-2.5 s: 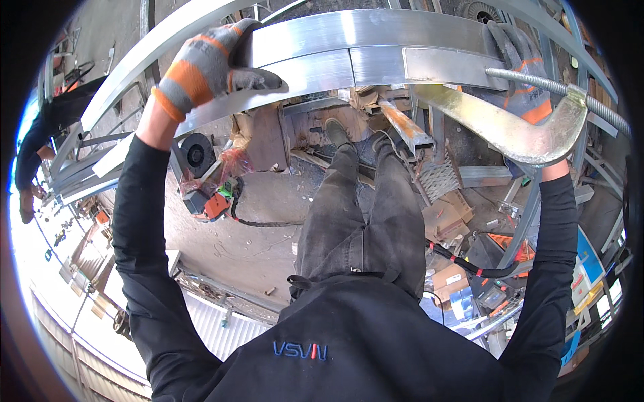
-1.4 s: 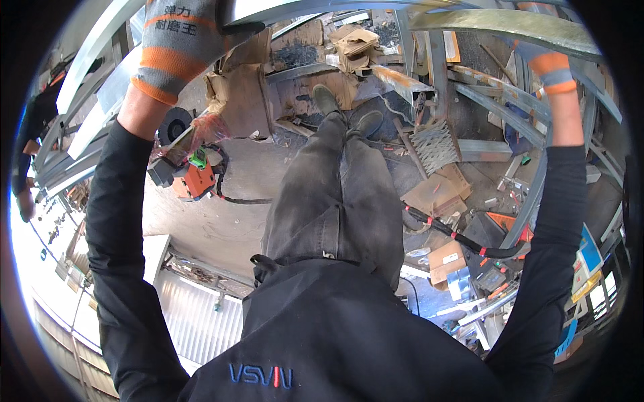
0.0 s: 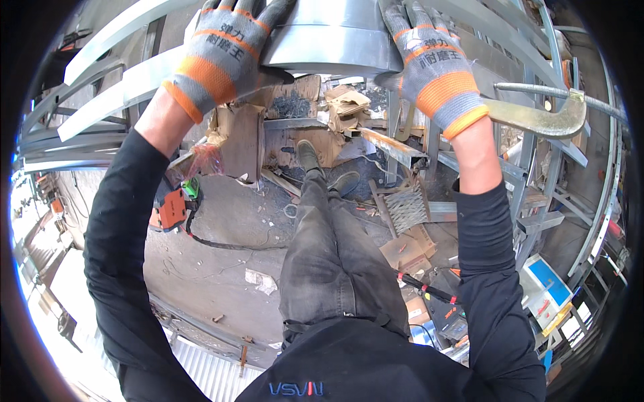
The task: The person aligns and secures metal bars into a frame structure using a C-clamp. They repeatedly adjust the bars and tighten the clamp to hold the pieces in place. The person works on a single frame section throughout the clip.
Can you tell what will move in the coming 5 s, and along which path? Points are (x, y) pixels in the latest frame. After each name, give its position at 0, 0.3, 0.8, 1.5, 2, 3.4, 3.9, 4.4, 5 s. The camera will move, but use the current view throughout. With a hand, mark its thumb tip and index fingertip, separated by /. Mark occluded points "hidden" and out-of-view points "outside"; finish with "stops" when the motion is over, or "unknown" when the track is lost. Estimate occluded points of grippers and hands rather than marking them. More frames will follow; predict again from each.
short curved metal bar: (332, 12) (335, 15) (352, 16) (361, 30) (363, 29) (389, 26) (369, 34) (373, 56) (403, 59)
left hand: (277, 72)/outside (278, 74)/outside (274, 78)/outside (276, 78)/outside (225, 74)/(245, 5) (237, 63)/(248, 1) (229, 75)/(249, 3) (228, 82)/(247, 8) (320, 35)/(308, 17)
right hand: (380, 67)/outside (376, 69)/outside (457, 175)/(441, 152) (520, 107)/(523, 82) (540, 106)/(546, 86) (537, 100)/(538, 86) (500, 103)/(514, 56) (495, 109)/(505, 59) (497, 98)/(501, 57)

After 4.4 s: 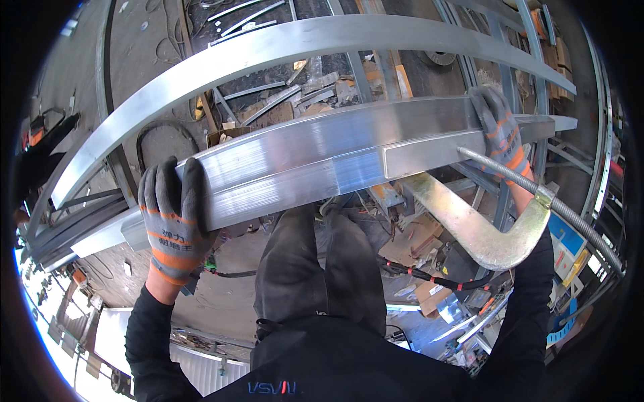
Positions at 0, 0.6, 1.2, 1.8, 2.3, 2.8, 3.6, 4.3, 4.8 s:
short curved metal bar: (327, 136) (360, 126) (347, 2) (349, 15) (330, 23) (298, 25) stops
large brass-colored C-clamp: (501, 245) (501, 245) (501, 245) (501, 245) (501, 245) (501, 245) (501, 245) (501, 245) (454, 158)
left hand: (210, 210)/(192, 160) (268, 169)/(251, 130) (203, 44)/(199, 39) (216, 47)/(218, 23) (236, 74)/(241, 18) (306, 206)/(330, 139) (290, 207)/(296, 154) (405, 176)/(425, 129) (379, 141)/(387, 110)
right hand: (462, 146)/(470, 90) (465, 132)/(465, 88) (475, 137)/(475, 107) (460, 141)/(465, 95) (459, 144)/(465, 97) (460, 151)/(466, 100) (461, 150)/(465, 106) (579, 223)/(581, 166) (522, 197)/(532, 162)

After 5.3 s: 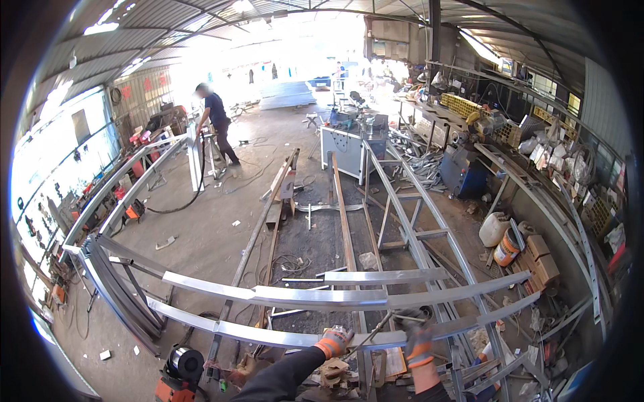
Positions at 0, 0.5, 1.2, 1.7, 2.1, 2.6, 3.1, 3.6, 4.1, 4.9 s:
large brass-colored C-clamp: (370, 335) (367, 337) (370, 334) (368, 338) (370, 331) (390, 342) (390, 342) (390, 342) (391, 342) (370, 320)
right hand: (404, 325)/(404, 318) (420, 304)/(404, 299) (415, 295)/(400, 293) (381, 286)/(373, 300) (386, 289)/(374, 289) (388, 336)/(384, 326) (388, 341)/(385, 326) (420, 336)/(418, 322) (420, 328)/(427, 309) (380, 320)/(387, 301)

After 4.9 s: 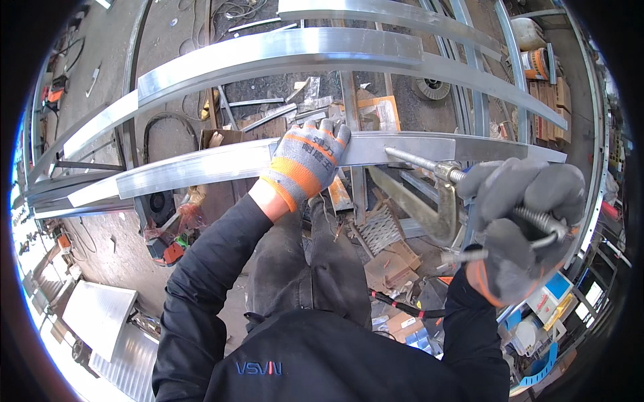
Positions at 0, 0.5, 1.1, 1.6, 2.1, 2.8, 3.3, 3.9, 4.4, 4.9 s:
short curved metal bar: (280, 43) (280, 43) (281, 47) (273, 94) (279, 129) (277, 132) (282, 129) (274, 108) (276, 102) (278, 95)
left hand: (328, 159)/(336, 132) (328, 158)/(335, 132) (268, 89)/(260, 33) (207, 134)/(203, 93) (227, 162)/(223, 108) (239, 171)/(237, 110) (240, 165)/(237, 111) (196, 168)/(197, 126) (198, 171)/(192, 131) (198, 168)/(190, 127)
right hand: (500, 264)/(536, 171) (502, 241)/(510, 173) (415, 161)/(412, 124) (416, 149)/(421, 112) (388, 156)/(381, 103) (389, 157)/(377, 101) (395, 146)/(387, 101) (391, 147)/(384, 102) (399, 153)/(401, 123) (442, 186)/(448, 176)

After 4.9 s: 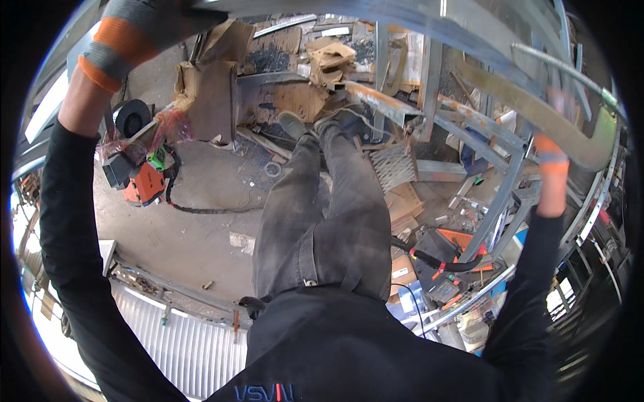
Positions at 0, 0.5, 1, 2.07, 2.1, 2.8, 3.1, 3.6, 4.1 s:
large brass-colored C-clamp: (584, 146) (584, 146) (584, 146) (584, 146) (584, 146) (599, 138) (603, 138) (582, 144) (587, 145)
left hand: (207, 11)/outside (211, 11)/outside (218, 14)/outside (222, 16)/outside (220, 16)/outside (225, 18)/outside (225, 19)/outside (222, 18)/outside (215, 17)/outside
right hand: (518, 120)/(528, 110) (397, 7)/outside (383, 11)/outside unknown

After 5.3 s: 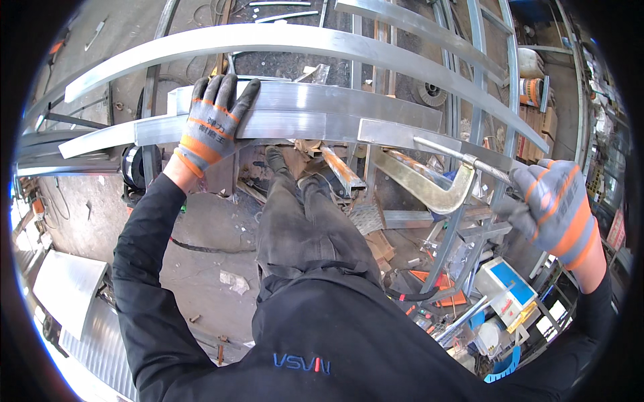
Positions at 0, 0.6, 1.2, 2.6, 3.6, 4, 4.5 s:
short curved metal bar: (312, 97) (310, 97) hidden (327, 98) hidden hidden (314, 92)
large brass-colored C-clamp: (451, 195) (446, 184) (471, 158) (460, 169) (439, 183) stops
right hand: (516, 209)/(518, 179) (554, 160)/(552, 129) (568, 168)/(562, 133) (541, 200)/(542, 163) (336, 138)/(331, 90) (345, 172)/(344, 150) (418, 135)/(421, 123)

